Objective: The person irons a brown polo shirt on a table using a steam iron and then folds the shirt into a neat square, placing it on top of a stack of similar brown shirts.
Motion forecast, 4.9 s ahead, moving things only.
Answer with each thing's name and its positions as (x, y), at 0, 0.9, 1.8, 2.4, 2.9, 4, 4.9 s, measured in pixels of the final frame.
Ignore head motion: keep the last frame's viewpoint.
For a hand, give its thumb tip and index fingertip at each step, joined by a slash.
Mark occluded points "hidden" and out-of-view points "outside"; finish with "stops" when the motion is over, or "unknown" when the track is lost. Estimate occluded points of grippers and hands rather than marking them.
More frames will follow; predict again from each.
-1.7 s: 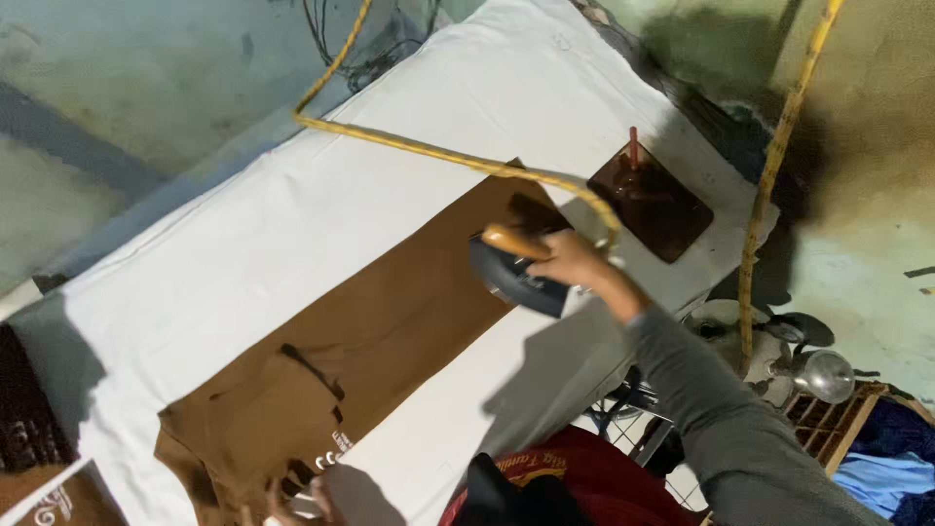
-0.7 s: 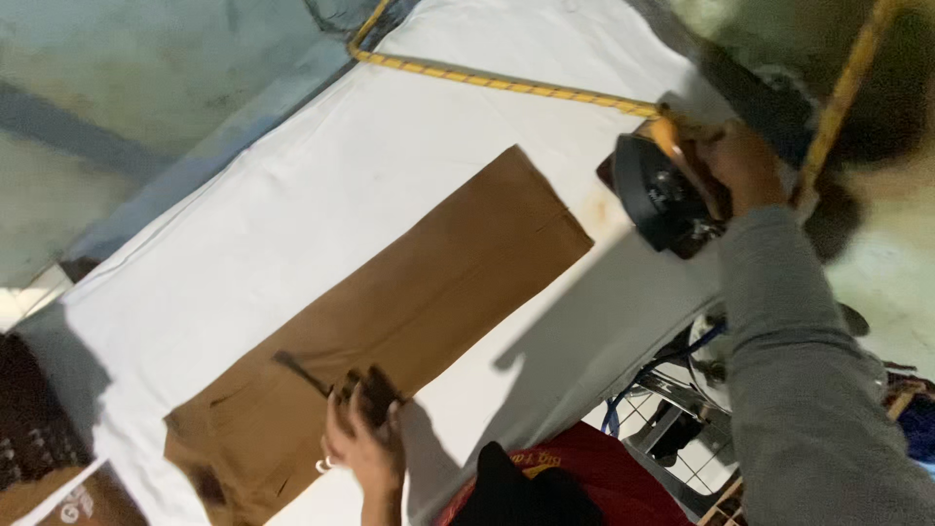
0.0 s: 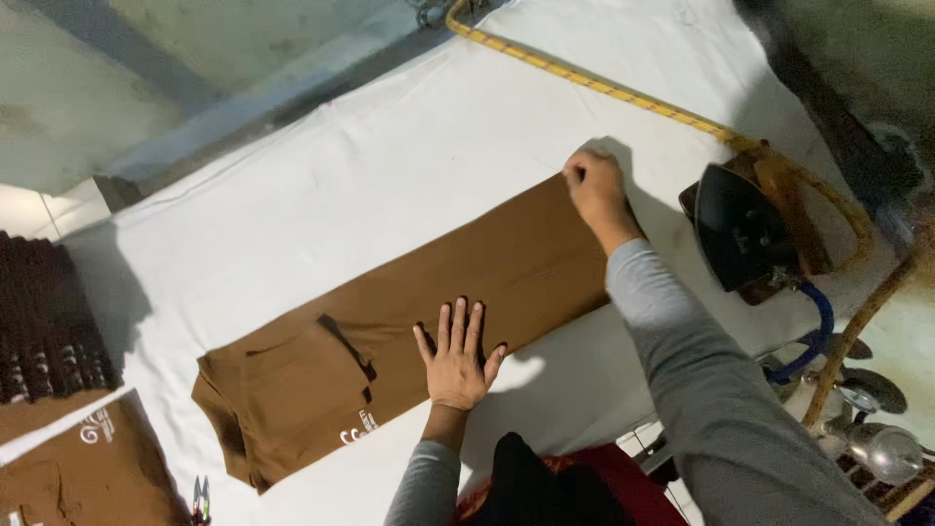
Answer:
brown polo shirt: (409, 324) (425, 318) (423, 321) (435, 325) (369, 352) (372, 349) (376, 348)
left hand: (503, 353)/(480, 309) (543, 343)/(521, 288) (542, 344)/(523, 288) (553, 353)/(532, 299) (430, 328)/(443, 298) (464, 334)/(424, 301) (428, 315)/(390, 290)
right hand: (568, 170)/(569, 170) (550, 182)/(555, 182) (677, 288)/(678, 306) (618, 239)/(637, 236) (469, 314)/(469, 272) (472, 259)/(472, 246) (452, 283)/(445, 241)

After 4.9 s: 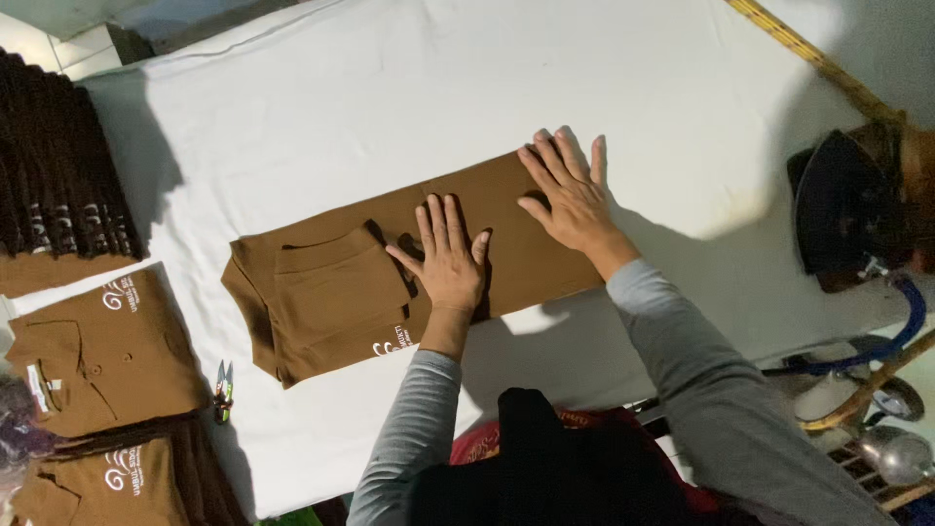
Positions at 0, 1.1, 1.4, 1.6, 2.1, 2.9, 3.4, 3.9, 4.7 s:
brown polo shirt: (424, 263) (418, 262) (346, 277) (330, 284) (321, 294) (334, 292) (342, 278) (469, 219) (502, 236)
left hand: (486, 238)/(449, 203) (530, 286)/(528, 249) (350, 324)/(374, 310) (272, 368)/(292, 338) (270, 373)/(297, 340) (301, 325)/(260, 302) (314, 322)/(269, 300) (445, 282)/(402, 251) (439, 345)/(419, 329)
right hand: (521, 206)/(521, 157) (589, 224)/(591, 197) (395, 206)/(384, 199) (314, 262)/(302, 233) (315, 236)/(302, 211) (403, 223)/(402, 196) (408, 298)/(432, 267) (539, 241)/(559, 213) (876, 236)/(934, 143)

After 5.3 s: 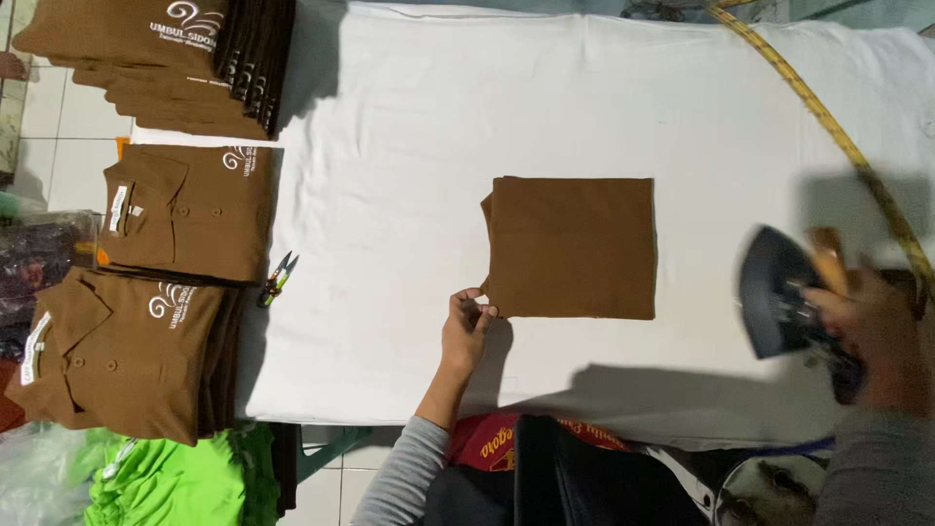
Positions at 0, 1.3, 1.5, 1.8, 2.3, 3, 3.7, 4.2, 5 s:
black steam iron with wooden handle: (796, 292) (765, 281) stops
brown polo shirt: (571, 247) (571, 247) (571, 247) (571, 247) (571, 247) (569, 254) (661, 247) (638, 263) (574, 254)
left hand: (494, 316)/(478, 302) (493, 324)/(470, 304) (495, 320)/(475, 304) (495, 322)/(475, 305) (506, 325)/(484, 311) (518, 314)/(493, 307) (626, 157)/(656, 145) (590, 191)/(592, 188) (517, 197)/(494, 204)
right hand: (810, 322)/(811, 300) (838, 247)/(802, 264) (810, 294)/(823, 256) (804, 279)/(818, 241) (704, 206)/(705, 195) (528, 215)/(518, 199) (706, 317)/(743, 292) (555, 326)/(561, 306) (545, 211)/(557, 206)

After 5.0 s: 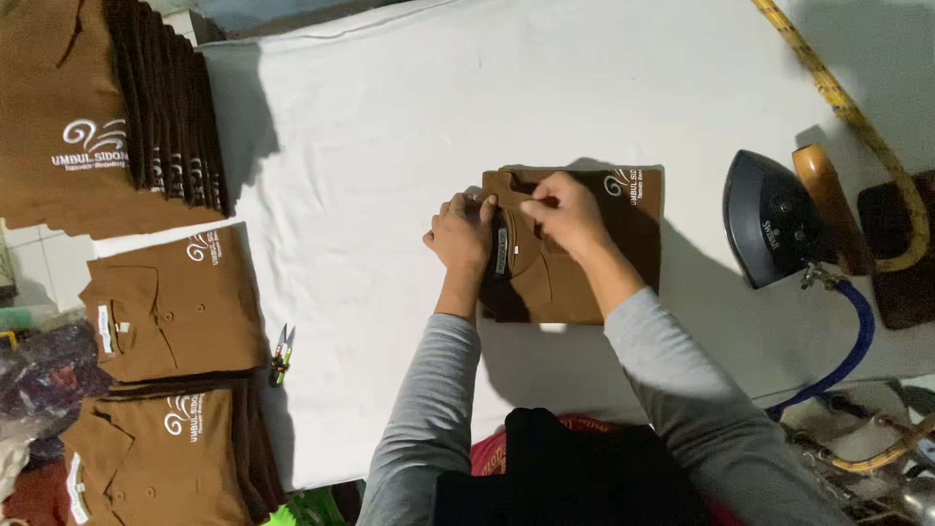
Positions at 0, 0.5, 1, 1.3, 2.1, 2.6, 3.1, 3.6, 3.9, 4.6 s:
black steam iron with wooden handle: (782, 216) (782, 216) (782, 216) (782, 216) (782, 216) (782, 216) (782, 216) (775, 216) (758, 216) (615, 220)
left hand: (495, 206)/(473, 216) (488, 203)/(477, 211) (534, 205)/(524, 171) (550, 218)/(524, 173) (492, 329)/(462, 327) (501, 332)/(474, 323) (498, 326)/(462, 320) (496, 325)/(462, 318) (498, 325)/(464, 317) (505, 325)/(474, 314)
right hand: (528, 214)/(539, 205) (505, 240)/(520, 196) (520, 263)/(525, 208) (610, 217)/(637, 180) (563, 242)/(571, 197) (600, 262)/(589, 246) (647, 332)/(636, 325) (810, 273)/(860, 242) (797, 236)/(820, 222) (643, 237)/(646, 208)

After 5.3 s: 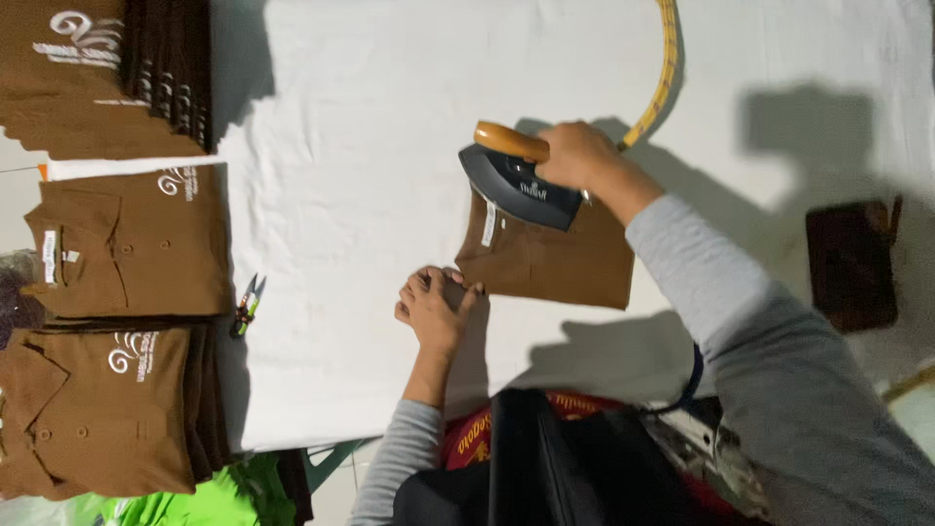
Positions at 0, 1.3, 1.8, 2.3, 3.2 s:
black steam iron with wooden handle: (523, 178) (840, 251) (832, 260) stops
left hand: (478, 297)/(445, 287) (489, 331)/(447, 305) (490, 323)/(447, 306) (451, 324)/(424, 307) (489, 284)/(468, 271)
right hand: (538, 177)/(545, 174) (889, 275)/(901, 282) (934, 242)/(931, 254) outside (513, 171)/(506, 145)

